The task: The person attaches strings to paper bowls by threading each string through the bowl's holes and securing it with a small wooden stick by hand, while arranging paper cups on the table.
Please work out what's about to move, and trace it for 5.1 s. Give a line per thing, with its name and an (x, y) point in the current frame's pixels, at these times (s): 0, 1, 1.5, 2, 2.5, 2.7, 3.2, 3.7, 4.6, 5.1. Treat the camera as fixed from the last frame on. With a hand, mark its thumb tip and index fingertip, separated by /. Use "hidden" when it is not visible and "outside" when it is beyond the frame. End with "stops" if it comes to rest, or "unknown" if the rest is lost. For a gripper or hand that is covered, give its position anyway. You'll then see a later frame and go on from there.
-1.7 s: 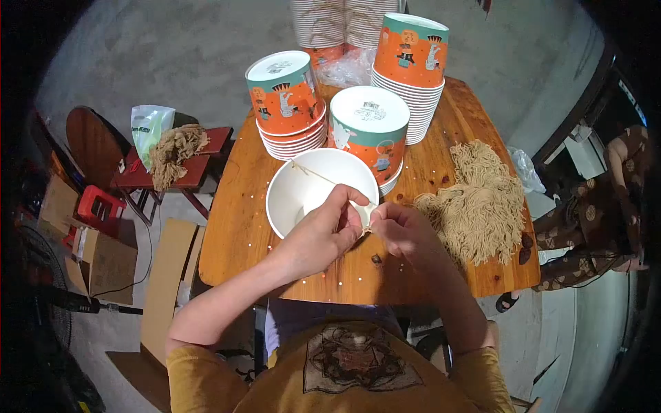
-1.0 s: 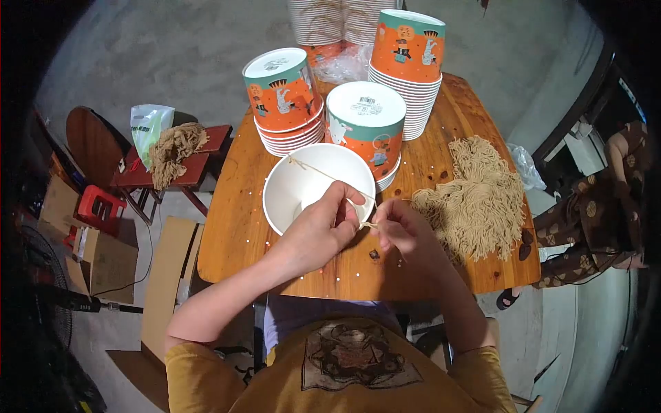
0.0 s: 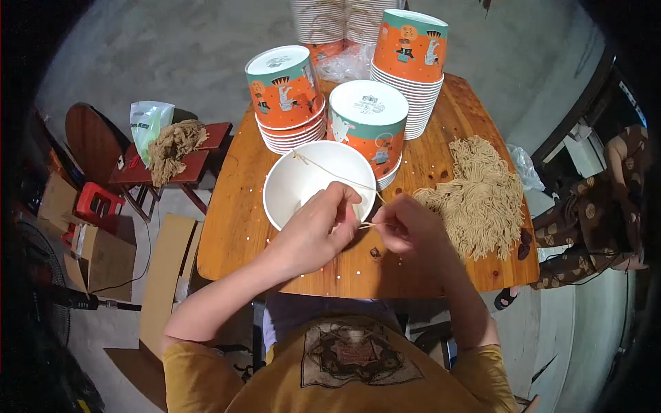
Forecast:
orange and teal paper bowl: (319, 188) (302, 189) (297, 191) (292, 195) (235, 213) (216, 94) (268, 56) (279, 79) stops
orange and teal paper bowl: (368, 125) (368, 125) (368, 125) (368, 125) (368, 125) (368, 125) (368, 125) (368, 125) (364, 109) (388, 75)
tan twine string: (341, 178) (337, 180) (330, 199) (338, 184) (320, 195) (320, 159) (322, 87) (323, 117) hidden hidden
left hand: (356, 217)/(352, 203) (329, 244)/(332, 221) (324, 253)/(338, 224) (308, 255)/(315, 235) (228, 140)/(242, 136) (200, 56)/(220, 57) (228, 41)/(241, 28) (261, 83)/(233, 60) (358, 125)/(322, 67) (289, 108)/(303, 98)
right hand: (383, 231)/(388, 221) (343, 238)/(345, 230) (335, 260)/(326, 255) (341, 244)/(327, 238) (344, 242)/(321, 185) (283, 134)/(275, 57) (303, 57)/(305, 54) (447, 68)/(445, 65) (379, 128)/(394, 90) (414, 125)/(445, 83)

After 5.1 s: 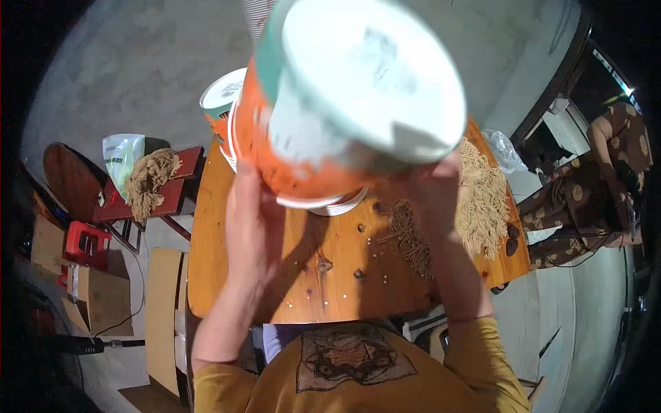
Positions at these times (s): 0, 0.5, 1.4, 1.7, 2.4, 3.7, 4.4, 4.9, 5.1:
orange and teal paper bowl: (346, 103) (276, 236) (273, 220) (254, 230) (255, 228) (270, 232) (277, 233) stops
tan twine string: hidden hidden (347, 337) (317, 247) hidden (331, 252) (321, 234) (348, 219) (349, 218)
left hand: (240, 164)/(257, 139) (290, 289)/(285, 276) (326, 242)/(314, 224) (278, 264)/(274, 241) (282, 263)/(287, 235) (302, 220)/(303, 222) (322, 232)/(325, 231) (329, 237)/(329, 233) (335, 236)/(333, 234)
right hand: (377, 171)/(413, 101) (388, 219)/(390, 210) (318, 301)/(320, 297) (319, 254)/(328, 251) unknown

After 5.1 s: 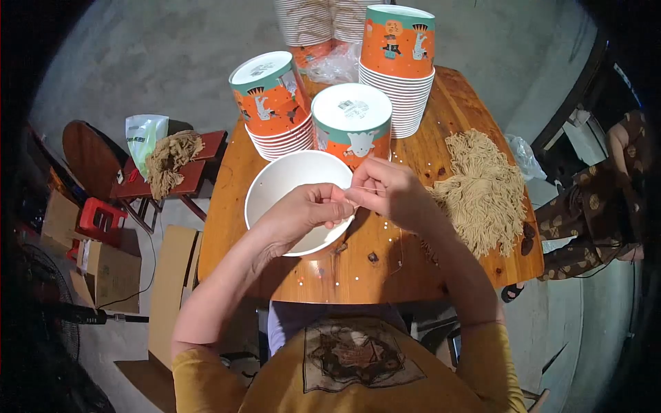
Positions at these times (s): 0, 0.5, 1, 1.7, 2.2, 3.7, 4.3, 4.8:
tan twine string: (368, 191) (363, 204) (358, 212) (367, 215) stops
left hand: (352, 207)/(351, 208) (355, 207)/(355, 204) (353, 211)/(356, 204) (351, 223)/(355, 199) (348, 220)/(350, 209) (350, 220)/(348, 196) stops
right hand: (351, 197)/(361, 188) (362, 215)/(369, 213) (358, 225)/(365, 219) (363, 223)/(370, 211) (366, 221)/(374, 213) (366, 215)/(373, 207) (362, 217)/(367, 209) (371, 213)/(371, 214)

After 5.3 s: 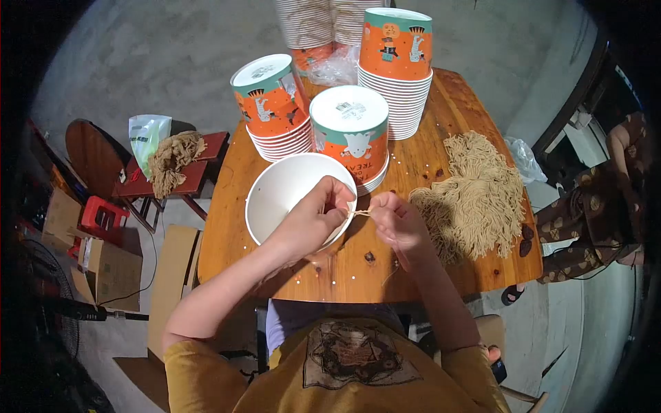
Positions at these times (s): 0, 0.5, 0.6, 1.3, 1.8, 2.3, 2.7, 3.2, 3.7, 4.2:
orange and teal paper bowl: (301, 204) (299, 205) (299, 204) (298, 202) (300, 199) (306, 204) (314, 203) (315, 204) (318, 212) (299, 194)
tan twine string: (362, 213) (363, 215) (363, 217) (359, 221) (365, 213) (322, 214) (320, 208) (316, 210) (352, 169) (369, 165)
left hand: (345, 212)/(348, 200) (345, 213)/(347, 200) (347, 212)/(347, 200) (345, 210)/(341, 205) (332, 249)/(321, 238) (326, 233)/(319, 233) (313, 250)/(307, 244) (307, 265)/(310, 251) (260, 226)/(264, 218) (252, 198)/(252, 192)
right hand: (373, 208)/(370, 212) (359, 219)/(364, 209) (360, 225)/(363, 214) (358, 227)/(362, 216) (385, 210)/(387, 208) (332, 211)/(326, 204) (329, 197)/(339, 198) (324, 199)/(333, 199) (413, 147)/(397, 143) (461, 163)/(451, 150)

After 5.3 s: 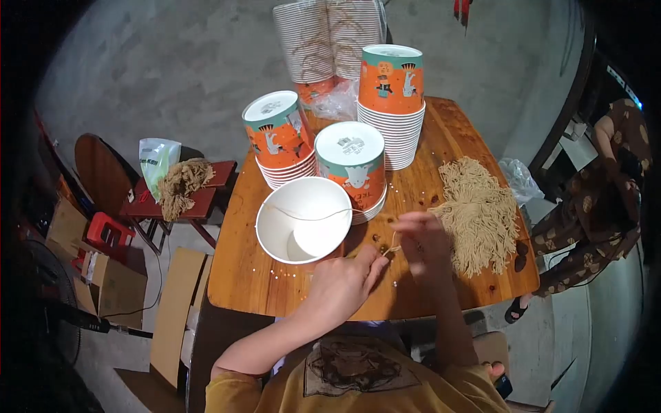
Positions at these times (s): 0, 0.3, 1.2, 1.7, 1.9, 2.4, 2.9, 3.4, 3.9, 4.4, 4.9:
orange and teal paper bowl: (304, 220) (304, 220) (304, 220) (304, 220) (304, 220) (304, 220) (304, 220) (304, 220) (304, 220) (304, 220) (291, 212)
tan twine string: (346, 211) (345, 237) (332, 244) (329, 247) (329, 247) (330, 244) (331, 241) (332, 237) (349, 212) (345, 211) (325, 213)
left hand: (382, 262)/(371, 260) (390, 268)/(373, 268) outside outside outside outside outside outside outside (349, 272)/(346, 259) (313, 248)/(306, 232)
right hand: (403, 239)/(398, 227) (392, 265)/(382, 261) (373, 285)/(367, 294) (367, 270)/(359, 280) (377, 260)/(364, 273) (379, 248)/(363, 262) (384, 247)/(377, 252) (434, 183)/(418, 190) (401, 195)/(388, 191) (391, 229)/(388, 230) (363, 253)/(366, 251)

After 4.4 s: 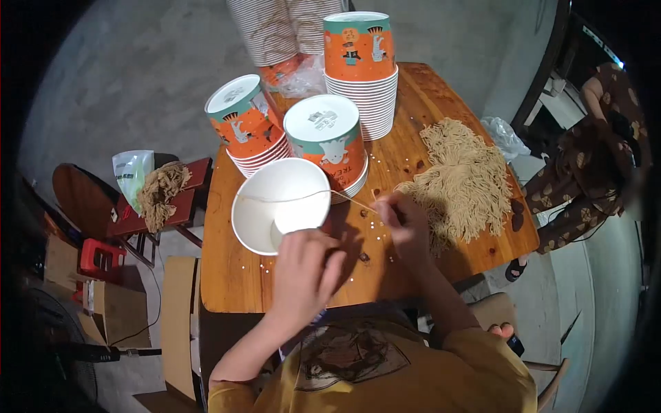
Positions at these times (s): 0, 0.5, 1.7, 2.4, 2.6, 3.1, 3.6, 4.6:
tan twine string: (325, 191) (305, 197) (291, 197) (289, 198) (284, 196) (311, 196) (306, 200) (313, 201)
left hand: (340, 258)/(333, 244) (297, 236)/(287, 220) (300, 236)/(299, 216) (300, 222)/(308, 224) (305, 221)/(304, 225) (304, 199)/(304, 206) (308, 201)/(311, 203) (317, 214)/(315, 219)
right hand: (378, 203)/(376, 205) (352, 233)/(355, 231) (315, 232)/(320, 230) (314, 231)/(316, 227) (313, 232)/(317, 225) (323, 234)/(327, 231) (322, 217)/(325, 209) (323, 217)/(324, 210)

